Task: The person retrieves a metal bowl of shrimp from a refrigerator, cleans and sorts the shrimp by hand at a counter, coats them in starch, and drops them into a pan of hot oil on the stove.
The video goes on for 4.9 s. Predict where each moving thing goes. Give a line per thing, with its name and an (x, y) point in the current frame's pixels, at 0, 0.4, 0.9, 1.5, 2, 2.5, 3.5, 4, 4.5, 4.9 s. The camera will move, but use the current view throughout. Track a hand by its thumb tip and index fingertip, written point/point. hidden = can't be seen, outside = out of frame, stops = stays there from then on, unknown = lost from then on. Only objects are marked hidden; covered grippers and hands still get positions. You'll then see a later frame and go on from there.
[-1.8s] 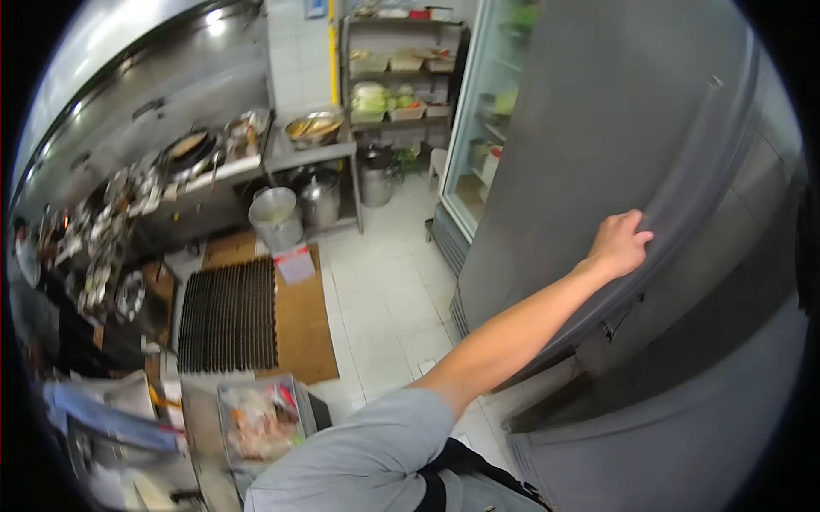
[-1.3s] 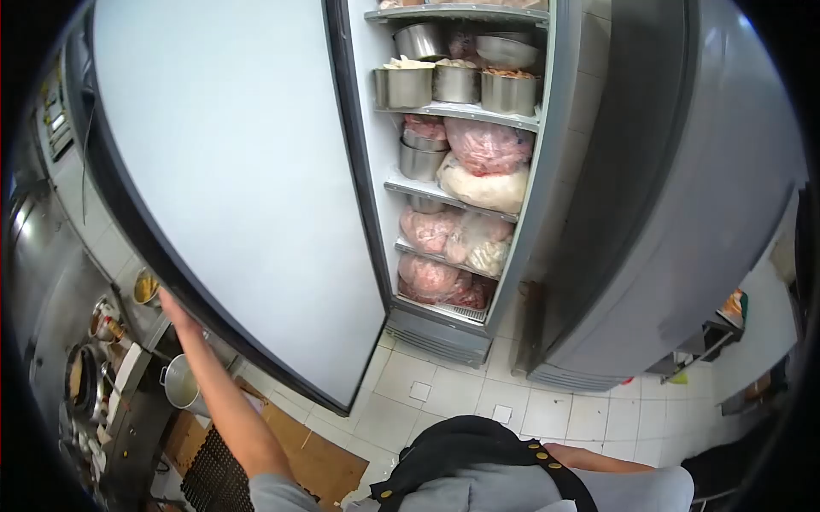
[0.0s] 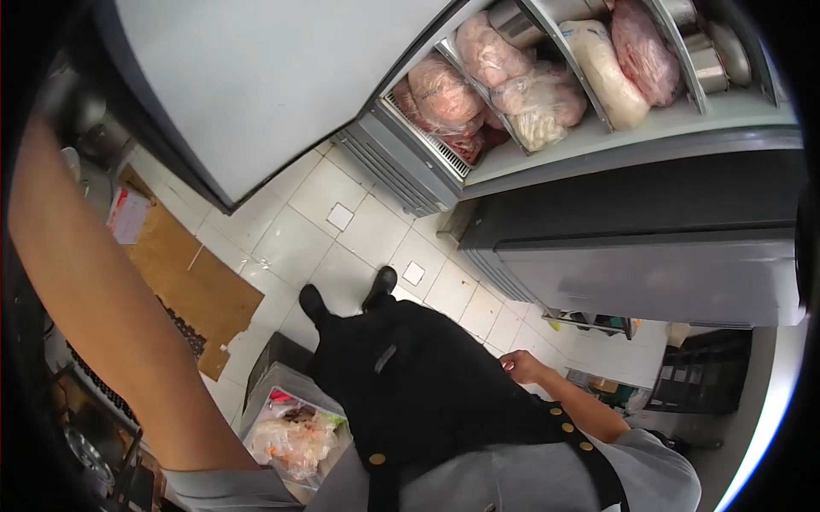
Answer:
grey refrigerator door with white lining: (256, 70) (269, 60) outside hidden hidden hidden hidden hidden hidden hidden
steel canister full of shrimp: hidden hidden hidden hidden hidden hidden (592, 178) (567, 263) (591, 350) (604, 344)
right hand: (499, 373)/(495, 366) (442, 344)/(453, 338) (428, 321)/(438, 313) unknown

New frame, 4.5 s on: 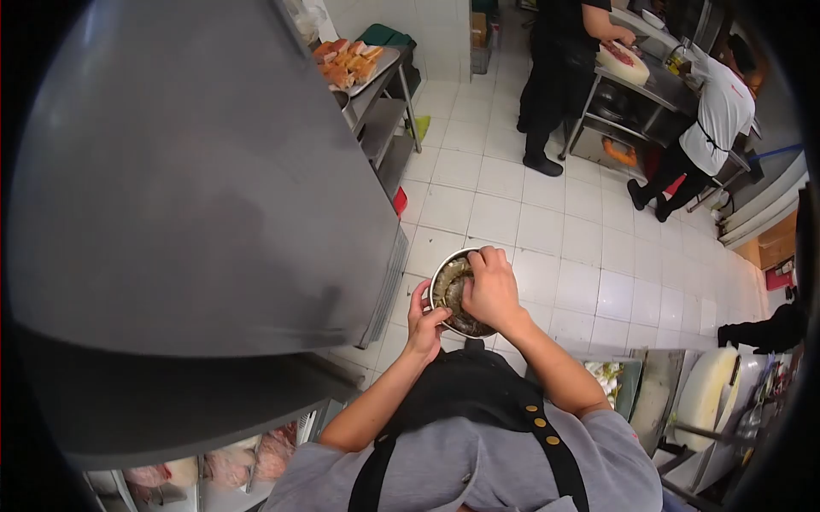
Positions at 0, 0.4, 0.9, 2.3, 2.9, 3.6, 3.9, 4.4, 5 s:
steel canister full of shrimp: (465, 293) (443, 174) (395, 115) (393, 105) (383, 115) (455, 182) (493, 229) (416, 434) hidden
handful of raw shrimp: hidden hidden (383, 102) (395, 102) (345, 89) hidden hidden hidden hidden
left hand: (445, 307)/(428, 277) (428, 182)/(415, 168) (388, 120)/(370, 126) (406, 107)/(385, 129) (399, 107)/(386, 126) (486, 173)/(477, 204) (528, 224)/(514, 263) (451, 458)/(437, 473) outside
right hand: (470, 278)/(472, 253) (447, 158)/(442, 143) (387, 99)/(386, 96) (399, 95)/(383, 100) (340, 88)/(329, 96) (407, 90)/(404, 98) (473, 165)/(465, 173) (429, 388)/(387, 398) unknown

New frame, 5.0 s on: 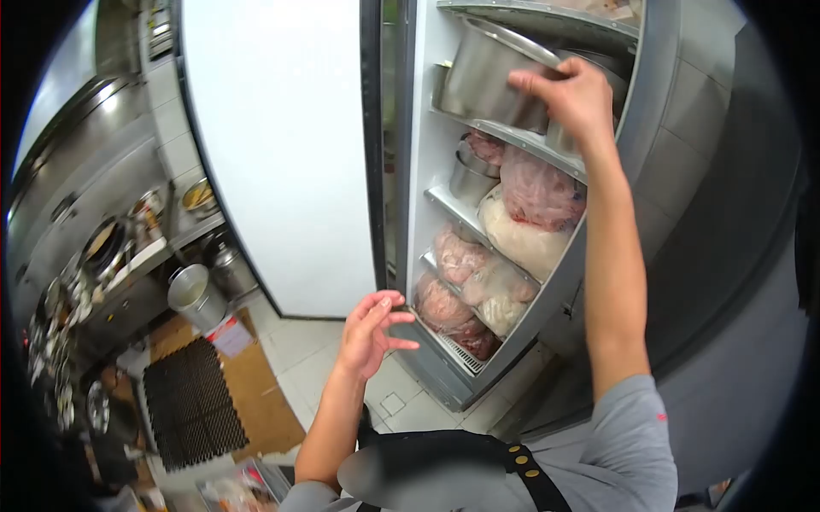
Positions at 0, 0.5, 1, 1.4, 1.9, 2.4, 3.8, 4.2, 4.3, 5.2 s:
grey refrigerator door with white lining: (284, 154) (284, 154) (295, 108) (298, 106) (287, 113) (279, 117) (531, 279) hidden hidden hidden
steel canister full of shrimp: (500, 77) (488, 41) (493, 43) (494, 45) (484, 45) (479, 46) hidden hidden hidden hidden
steel pot with a few shrimp: (704, 449) (704, 449) (704, 449) (704, 449) (704, 449) (704, 449) (704, 449) (686, 441) (682, 440) hidden
left hand: (384, 297)/(398, 291) (304, 208)/(308, 203) (187, 142)/(191, 141) (198, 139)/(210, 136) (181, 156)/(193, 152) (170, 177)/(184, 170) (591, 206)/(552, 199) unknown
right hand: (516, 79)/(554, 85) (482, 28)/(514, 35) (485, 29)/(522, 25) (484, 33)/(516, 23) (473, 34)/(502, 26) (473, 30)/(502, 25) outside unknown

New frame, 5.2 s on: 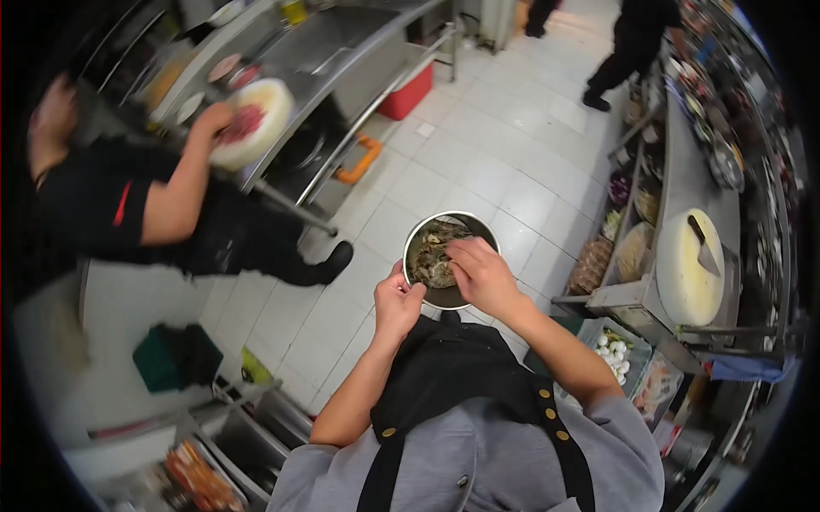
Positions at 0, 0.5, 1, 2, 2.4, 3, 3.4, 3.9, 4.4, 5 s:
steel pot with a few shrimp: (450, 260) (523, 76) (571, 28) outside outside outside outside outside outside outside
left hand: (419, 284)/(412, 295) (495, 107)/(485, 110) (550, 44)/(543, 44) outside outside outside outside outside outside outside
right hand: (456, 264)/(452, 244) (522, 114)/(519, 101) (562, 52)/(561, 47) outside outside outside outside outside outside outside

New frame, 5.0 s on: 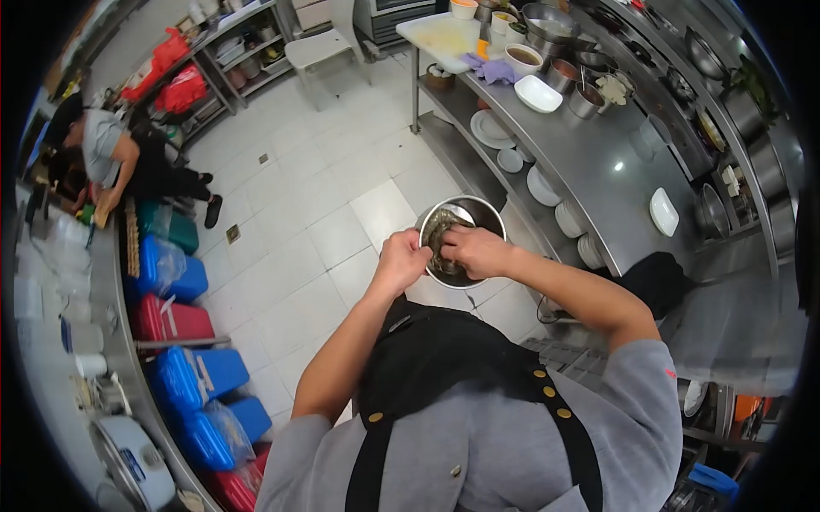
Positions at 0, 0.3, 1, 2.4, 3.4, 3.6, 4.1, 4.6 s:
steel pot with a few shrimp: (463, 242) (448, 124) (426, 22) (436, 20) stops
left hand: (428, 245)/(422, 252) (417, 120)/(413, 124) (406, 17)/(403, 19) (433, 4)/outside outside outside outside outside
right hand: (463, 259)/(451, 252) (443, 123)/(440, 115) (418, 27)/(417, 23) outside outside stops

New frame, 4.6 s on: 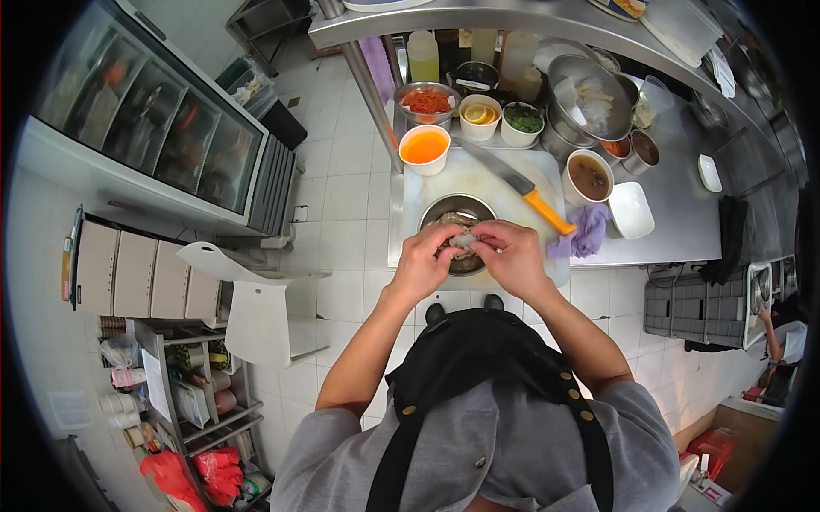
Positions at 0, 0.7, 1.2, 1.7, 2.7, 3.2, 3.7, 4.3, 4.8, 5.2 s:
empty steel mixing bowl: hidden hidden hidden hidden hidden hidden (754, 70) hidden hidden (673, 241)
left hand: (458, 245)/(461, 226) (452, 234)/(464, 219) (457, 226)/(468, 214) (460, 226)/(467, 211) (510, 208)/(514, 188) unknown
right hand: (476, 240)/(478, 228) (472, 232)/(473, 225) (477, 225)/(477, 218) (481, 224)/(481, 216) (641, 126)/(642, 106) (685, 314)/(698, 297) (648, 336)/(654, 325) (684, 317)/(689, 302) (744, 262)/(755, 246) (692, 222)/(692, 209)

